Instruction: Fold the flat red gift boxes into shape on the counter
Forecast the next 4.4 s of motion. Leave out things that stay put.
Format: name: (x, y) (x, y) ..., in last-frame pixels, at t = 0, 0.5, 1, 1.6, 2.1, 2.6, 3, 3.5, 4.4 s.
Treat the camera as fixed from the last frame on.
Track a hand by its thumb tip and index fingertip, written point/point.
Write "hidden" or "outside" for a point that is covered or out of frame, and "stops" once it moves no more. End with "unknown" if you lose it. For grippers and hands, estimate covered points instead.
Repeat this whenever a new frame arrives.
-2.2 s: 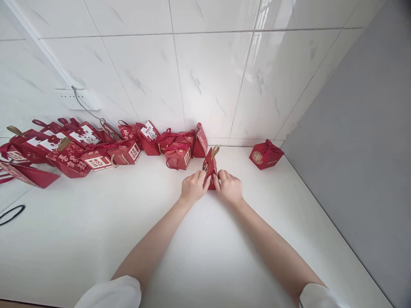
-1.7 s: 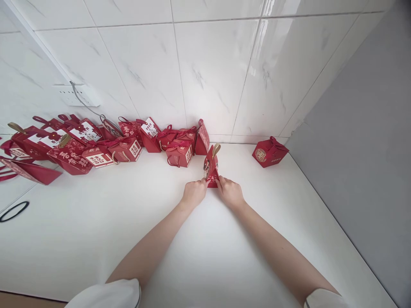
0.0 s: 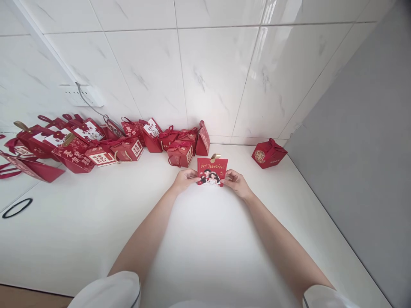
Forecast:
red gift box with wedding couple picture and gold loop: (212, 171) (211, 174) (214, 173) (211, 168) (210, 168) (210, 171) (210, 171) (210, 171) (203, 166)
left hand: (201, 179)/(199, 177) (201, 185)/(199, 181) (209, 181)/(203, 174) (205, 183)/(203, 184) (203, 185)/(203, 185) (208, 185)/(202, 187) (205, 183)/(203, 183) (205, 186)/(202, 185) (194, 153)/(194, 141)
right hand: (223, 181)/(224, 177) (223, 184)/(225, 182) (225, 177)/(226, 174) (220, 182)/(221, 186) (218, 182)/(220, 185) (217, 185)/(220, 189) (217, 181)/(219, 182) (217, 183)/(219, 185) (224, 155)/(223, 154)

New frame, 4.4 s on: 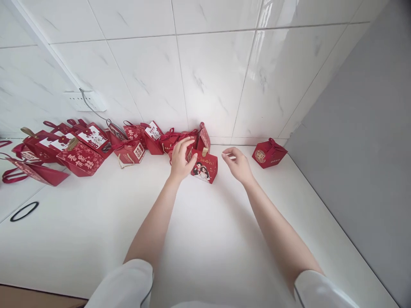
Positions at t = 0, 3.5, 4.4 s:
red gift box with wedding couple picture and gold loop: (204, 167) (230, 174) (217, 187)
left hand: (194, 155)/(194, 143) (213, 147)/(212, 146) (215, 152)/(208, 165)
right hand: (225, 156)/(224, 155) (235, 150)/(237, 153) (218, 162)/(211, 162)

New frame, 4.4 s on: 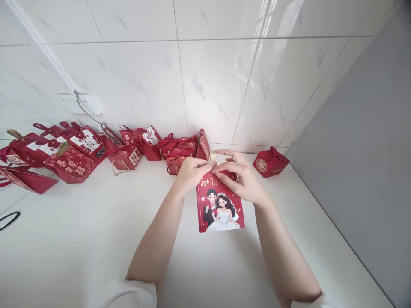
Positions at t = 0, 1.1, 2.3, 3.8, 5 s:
red gift box with wedding couple picture and gold loop: (220, 203) (221, 196) (221, 186) (221, 180) (215, 192)
left hand: (217, 163)/(210, 177) (219, 164)/(215, 175) (212, 158)/(212, 163) (220, 164)/(219, 162) (216, 181)/(218, 181)
right hand: (221, 174)/(213, 174) (222, 171)/(220, 169) (223, 169)/(212, 160) (225, 164)/(224, 157) (222, 179)/(220, 183)

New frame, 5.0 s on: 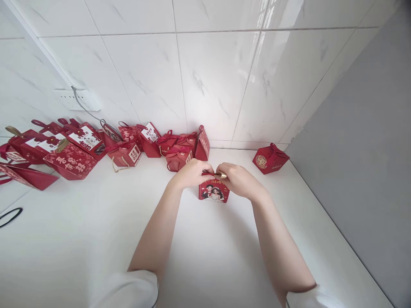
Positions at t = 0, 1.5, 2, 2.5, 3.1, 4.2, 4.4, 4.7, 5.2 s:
red gift box with wedding couple picture and gold loop: (214, 188) (217, 191) (220, 193) (219, 198) (216, 164) stops
left hand: (215, 177)/(216, 178) (222, 180)/(220, 180) (226, 181)/(224, 183) (224, 174)/(222, 175) (206, 163)/(207, 159) (204, 162)/(207, 162) (204, 163)/(207, 163) (206, 168)/(205, 167) (206, 174)/(204, 174)
right hand: (221, 175)/(219, 179) (218, 161)/(222, 169) (222, 167)/(230, 179) (230, 151)/(242, 167) (229, 159)/(230, 152) (225, 163)/(225, 167) (225, 163)/(225, 167) (224, 171)/(223, 167) (225, 174)/(221, 170)

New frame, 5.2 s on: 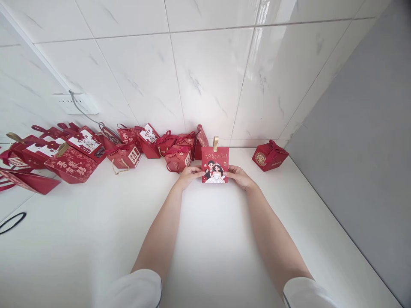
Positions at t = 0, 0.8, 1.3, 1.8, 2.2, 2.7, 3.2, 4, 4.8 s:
left hand: (205, 173)/(204, 173) (205, 173)/(199, 172) (207, 169)/(206, 165) (206, 168)/(206, 164) (205, 163)/(210, 162) (208, 165)/(209, 157) (207, 166)/(209, 162) (208, 166)/(215, 160) (209, 167)/(212, 160)
right hand: (224, 173)/(220, 169) (225, 172)/(223, 169) (226, 170)/(222, 163) (226, 169)/(222, 165) (229, 161)/(221, 161) (227, 162)/(224, 159) (226, 172)/(226, 162) (227, 173)/(225, 159) (224, 174)/(221, 162)

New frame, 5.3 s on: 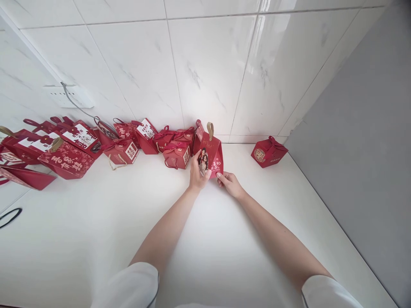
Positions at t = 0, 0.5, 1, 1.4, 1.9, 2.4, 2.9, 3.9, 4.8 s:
red gift box with wedding couple picture and gold loop: (211, 157) (219, 161) (221, 162) (218, 165) (217, 163) (219, 161) (221, 163) (216, 162) (219, 165)
left hand: (211, 170)/(201, 151) (217, 173)/(209, 154) (218, 176)/(213, 156) (209, 167)/(215, 158) (207, 164)/(215, 158) (209, 163)/(210, 155) (206, 161)/(213, 160) (206, 160)/(210, 155) (222, 174)/(214, 156)
right hand: (218, 174)/(220, 183) (225, 169)/(227, 178) (229, 170)/(227, 177) unknown

